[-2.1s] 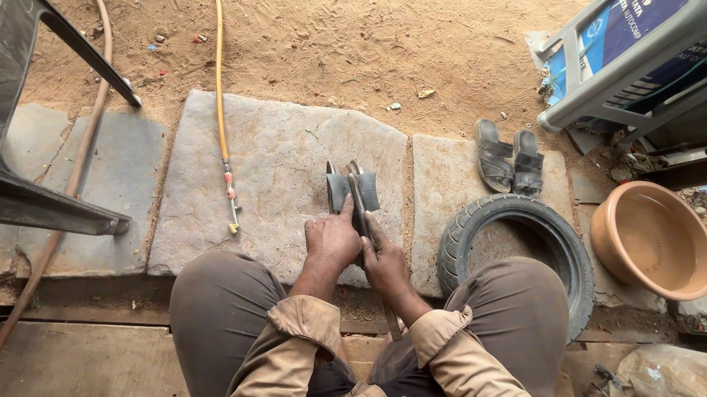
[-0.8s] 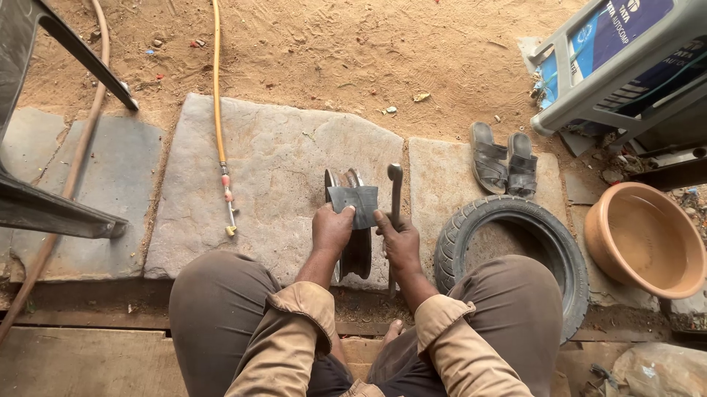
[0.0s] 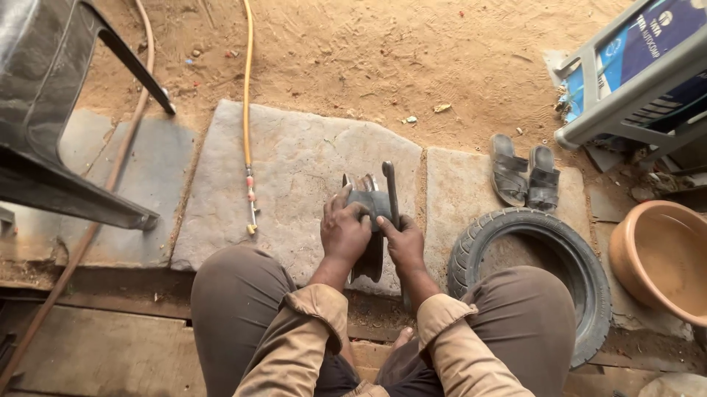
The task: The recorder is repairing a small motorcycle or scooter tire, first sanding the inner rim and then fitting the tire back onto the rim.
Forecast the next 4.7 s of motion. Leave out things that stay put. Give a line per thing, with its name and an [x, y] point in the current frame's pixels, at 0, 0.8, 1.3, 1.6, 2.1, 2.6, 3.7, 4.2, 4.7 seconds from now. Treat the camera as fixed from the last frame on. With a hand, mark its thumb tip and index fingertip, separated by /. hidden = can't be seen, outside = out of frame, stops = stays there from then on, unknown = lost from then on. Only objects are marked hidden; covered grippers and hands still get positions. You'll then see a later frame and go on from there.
steel tire lever: [398, 233] [394, 235] [400, 233] [401, 233] [400, 233] [403, 230] [665, 291] hidden hidden
left hand: [368, 221]/[366, 218] [361, 214]/[357, 216] [361, 213]/[360, 216] [363, 209]/[362, 213] [349, 200]/[341, 200] [353, 208]/[346, 211] [353, 209]/[350, 211] [355, 214]/[347, 208] [360, 218]/[348, 209]
right hand: [380, 219]/[383, 220] [378, 221]/[380, 223] [384, 218]/[387, 221] [386, 218]/[388, 223] [383, 218]/[386, 223] [393, 212]/[391, 221] [635, 283]/[637, 290] unknown

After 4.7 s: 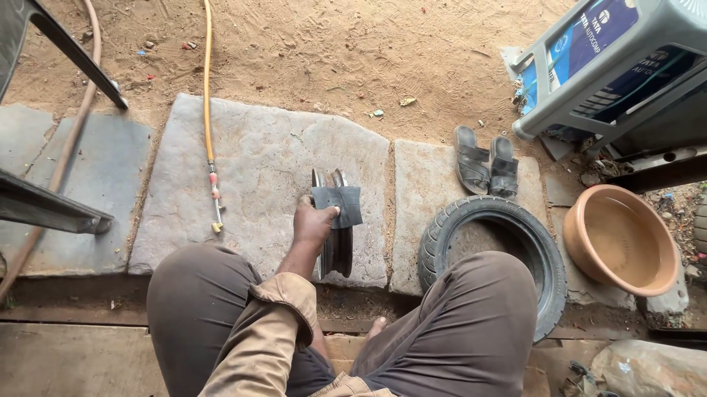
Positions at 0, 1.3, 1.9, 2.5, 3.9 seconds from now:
left hand: [337, 208]/[324, 200] [329, 196]/[327, 203] [329, 194]/[326, 202] [332, 205]/[324, 207] [330, 209]/[328, 209]
right hand: [541, 357]/[545, 372] [345, 201]/[353, 203] [344, 200]/[352, 208] [343, 195]/[352, 202] [346, 206]/[352, 208]

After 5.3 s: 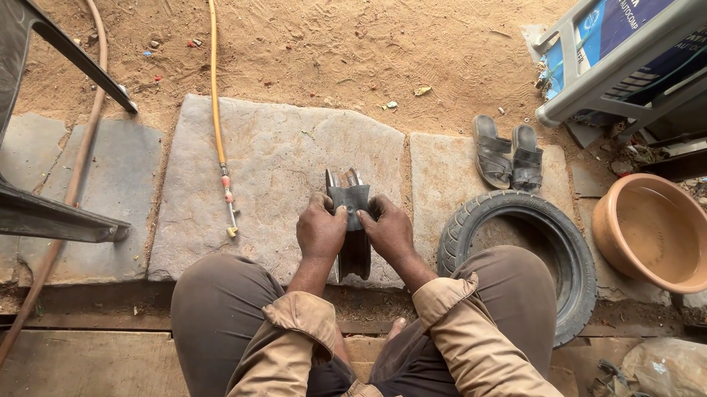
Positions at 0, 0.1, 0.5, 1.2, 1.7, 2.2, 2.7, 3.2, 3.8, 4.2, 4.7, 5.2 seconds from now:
black rubber patch: [349, 205] [349, 204] [338, 202] [350, 208] [349, 212] [353, 215] [345, 216] [345, 220] [347, 214] [348, 213] [351, 209] [348, 205]
left hand: [343, 209]/[330, 207] [343, 211]/[327, 204] [337, 209]/[335, 216] [348, 216]/[350, 217] [346, 219]/[349, 221] [346, 216]/[345, 219] [338, 209]/[330, 218] [333, 207]/[330, 216] [339, 211]/[330, 217] [340, 217]/[331, 221] [343, 223]/[336, 227] [343, 218]/[335, 221]
right hand: [359, 212]/[371, 210] [359, 213]/[369, 212] [351, 212]/[362, 209] [358, 214]/[364, 217] [359, 212]/[365, 216] [360, 211]/[363, 214] [351, 210]/[358, 211] [352, 210]/[354, 214] [354, 215]/[359, 215] stops

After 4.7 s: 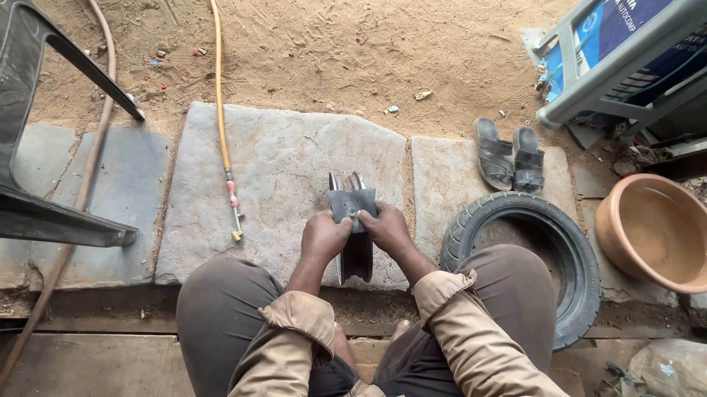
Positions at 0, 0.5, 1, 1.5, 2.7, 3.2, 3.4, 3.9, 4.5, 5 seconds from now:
metal wheel rim: [352, 228] [350, 225] [343, 225] [341, 226] [258, 212] [285, 208] [295, 211] [324, 197] [332, 194] [335, 193]
black rubber patch: [353, 206] [351, 202] [342, 201] [342, 206] [272, 199] [319, 208] [331, 217] [353, 213] [362, 235] [366, 239]
black scooter tire: [520, 270] [520, 270] [520, 270] [508, 264] [343, 218] [337, 220] [344, 231] [344, 239] stops
left hand: [346, 220]/[339, 224] [346, 215]/[339, 218] [339, 210]/[336, 212] [343, 211]/[338, 205] [272, 204]/[270, 203] [311, 213]/[307, 211] [321, 217]/[313, 209] [341, 213]/[337, 214] [347, 236]/[351, 233] [348, 238]/[351, 237]
right hand: [359, 212]/[364, 213] [360, 215]/[363, 217] [402, 221]/[426, 215] [430, 260]/[459, 264] [385, 266]/[374, 274] [364, 303]/[362, 264] [360, 317]/[366, 278] [386, 219]/[390, 214] [390, 217]/[389, 224] [374, 218]/[361, 243]

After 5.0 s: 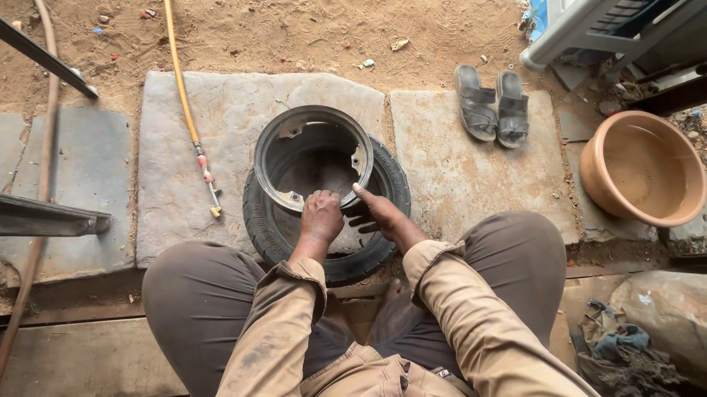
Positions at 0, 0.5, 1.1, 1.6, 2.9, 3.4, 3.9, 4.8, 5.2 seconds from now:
metal wheel rim: [314, 161] [319, 175] [322, 194] [323, 197] [285, 146] [286, 147] [280, 151] stops
black rubber patch: [351, 206] [358, 223] [367, 236] [368, 242] [326, 189] [316, 175] [329, 175] [355, 230] [357, 240]
left hand: [332, 207]/[335, 205] [339, 221]/[343, 218] [349, 241]/[352, 231] [343, 243]/[344, 228] [309, 194]/[312, 180] [310, 183]/[306, 158] [318, 178]/[317, 164] [351, 228]/[341, 216] [351, 240]/[341, 235]
right hand: [357, 184]/[346, 211] [358, 210]/[355, 213] [368, 223]/[365, 228] [367, 231]/[367, 230] [353, 198]/[354, 196] [356, 184]/[350, 197] [363, 176]/[351, 196] [363, 223]/[367, 223] [367, 238]/[376, 233]

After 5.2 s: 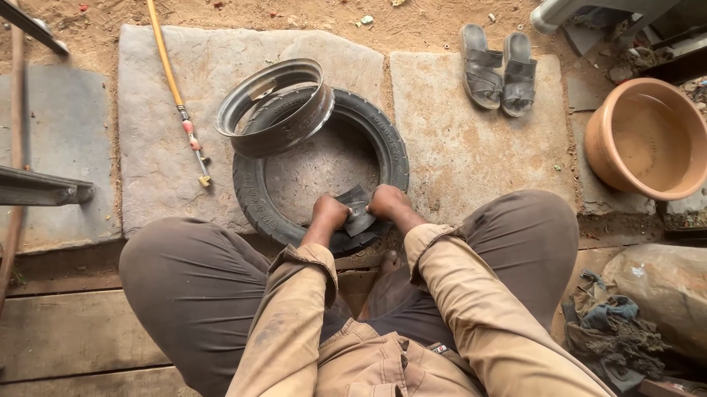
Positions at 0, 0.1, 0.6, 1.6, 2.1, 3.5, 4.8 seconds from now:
left hand: [350, 210]/[340, 205] [351, 210]/[338, 202] [352, 214]/[341, 214] [347, 219]/[342, 213] [354, 224]/[342, 211] [356, 214]/[356, 218] [353, 221]/[349, 222]

